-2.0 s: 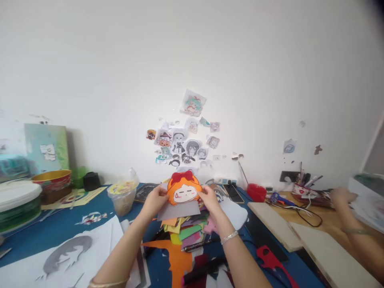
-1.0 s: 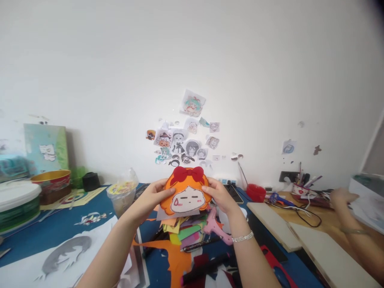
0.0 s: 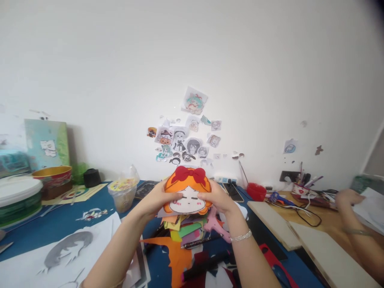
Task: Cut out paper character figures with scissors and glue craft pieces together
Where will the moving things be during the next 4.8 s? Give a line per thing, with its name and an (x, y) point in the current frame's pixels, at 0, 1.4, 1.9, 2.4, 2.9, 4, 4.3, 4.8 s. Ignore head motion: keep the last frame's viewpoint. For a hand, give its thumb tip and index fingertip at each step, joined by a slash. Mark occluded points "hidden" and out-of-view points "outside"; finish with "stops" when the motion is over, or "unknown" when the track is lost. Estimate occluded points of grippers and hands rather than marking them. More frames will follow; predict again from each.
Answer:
orange-haired character head with red bow: (187, 192) (169, 179) (179, 182) (184, 182) (194, 172) (174, 186) (169, 184) (175, 193)
left hand: (186, 194)/(187, 183) (182, 186)/(159, 155) (186, 188)/(173, 157) (169, 178)/(171, 166) (173, 172)/(177, 184) (172, 181)/(170, 179) (166, 179)/(165, 175) (170, 186)/(161, 176)
right hand: (197, 197)/(193, 181) (190, 179)/(188, 181) (187, 187)/(187, 189) (205, 176)/(205, 180) (206, 174)/(203, 177) (212, 198)/(216, 189) (249, 165)/(242, 172) (212, 193)/(211, 203)

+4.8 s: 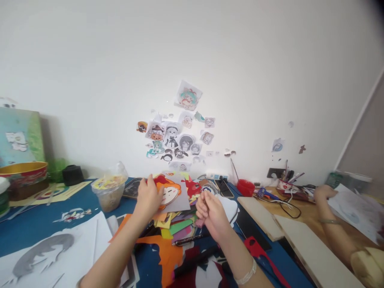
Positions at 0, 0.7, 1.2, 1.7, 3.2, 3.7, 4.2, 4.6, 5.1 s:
pink hot glue gun: (200, 222) (205, 215) (207, 212) (224, 192) (209, 225) stops
round blue character badge: (208, 190) (208, 190) (208, 190) (208, 190) (208, 190) (205, 191) (208, 194) (201, 203) (207, 201)
left hand: (162, 184)/(152, 174) (188, 189)/(193, 202) (178, 180)/(183, 192) (184, 182)/(187, 195) unknown
right hand: (204, 191)/(203, 201) (202, 217)/(203, 209) (216, 220)/(210, 215) (222, 207)/(220, 193) (216, 200)/(211, 191) (205, 184)/(205, 182) (210, 186)/(210, 186) (208, 195)/(204, 198) (212, 194)/(207, 197)

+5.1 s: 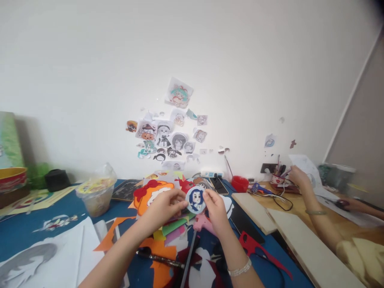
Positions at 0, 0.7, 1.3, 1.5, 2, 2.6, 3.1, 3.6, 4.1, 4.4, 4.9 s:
round blue character badge: (196, 199) (193, 202) (192, 204) (193, 204) (191, 204) (194, 205) (197, 208) (197, 209) (197, 211) (196, 210) (193, 211)
left hand: (189, 202)/(187, 203) (185, 201)/(181, 203) (183, 199)/(179, 206) (183, 199)/(179, 206) (175, 203)/(179, 204) (180, 205)/(183, 208) (186, 205)/(188, 212) (186, 209)/(188, 213) (187, 211)/(188, 214) (186, 209)/(187, 213) (185, 209)/(187, 211)
right hand: (204, 192)/(200, 195) (200, 194)/(196, 196) (199, 195)/(194, 197) (199, 195)/(194, 197) (197, 197)/(193, 201) (198, 196)/(194, 198) (200, 194)/(195, 198) (199, 196)/(193, 200) (200, 196)/(193, 200) (200, 196)/(193, 198) (198, 199)/(189, 199)

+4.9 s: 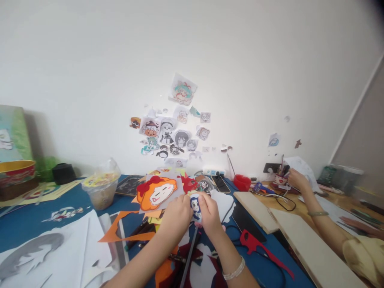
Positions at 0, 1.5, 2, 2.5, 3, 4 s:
left hand: (187, 205)/(189, 207) (190, 193)/(189, 205) (191, 195)/(193, 204) (191, 196)/(191, 207) (196, 196)/(194, 209) (203, 206)/(201, 205)

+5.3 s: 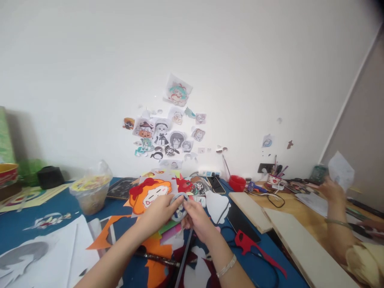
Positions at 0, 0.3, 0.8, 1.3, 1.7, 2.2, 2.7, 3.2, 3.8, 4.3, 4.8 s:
round blue character badge: (180, 207) (185, 203) (177, 194) (178, 194) (177, 194) (182, 204) (177, 199) (181, 209) (188, 217) (187, 214) (186, 210)
gray-haired character cutout: (199, 187) (199, 187) (199, 187) (200, 178) (201, 173) (186, 189) (190, 186) (195, 198) (195, 200) (196, 196) (193, 193)
left hand: (184, 196)/(176, 210) (185, 207)/(182, 196) (175, 201)/(178, 192) (172, 201)/(177, 195) (173, 200)/(178, 194) (183, 205)/(183, 207) (180, 199)/(180, 201) (183, 209)/(183, 213) (190, 219)/(189, 221) (189, 214)/(187, 218) (188, 210)/(188, 213)
right hand: (184, 201)/(178, 206) (189, 198)/(187, 205) (206, 184)/(202, 183) unknown

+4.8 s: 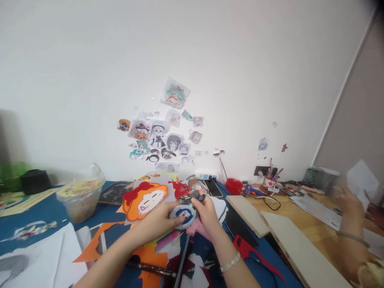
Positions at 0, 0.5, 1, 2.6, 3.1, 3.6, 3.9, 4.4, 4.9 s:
orange-haired character head with red bow: (145, 202) (145, 202) (145, 202) (145, 202) (145, 202) (151, 196) (156, 191) (162, 183) (162, 186)
round blue character badge: (183, 215) (183, 207) (197, 196) (195, 183) (195, 183) hidden hidden hidden hidden
gray-haired character cutout: (191, 198) (183, 194) (168, 188) (194, 193) (194, 193) hidden hidden hidden hidden
left hand: (185, 216)/(185, 219) (180, 205)/(174, 213) (162, 200)/(166, 201) unknown
right hand: (193, 198)/(191, 193) (192, 197)/(193, 202) (204, 194)/(208, 193) (201, 187)/(201, 186) (197, 183)/(193, 184) (180, 197)/(176, 198) (175, 189)/(176, 184) (182, 179)/(178, 179) (180, 187)/(176, 182)

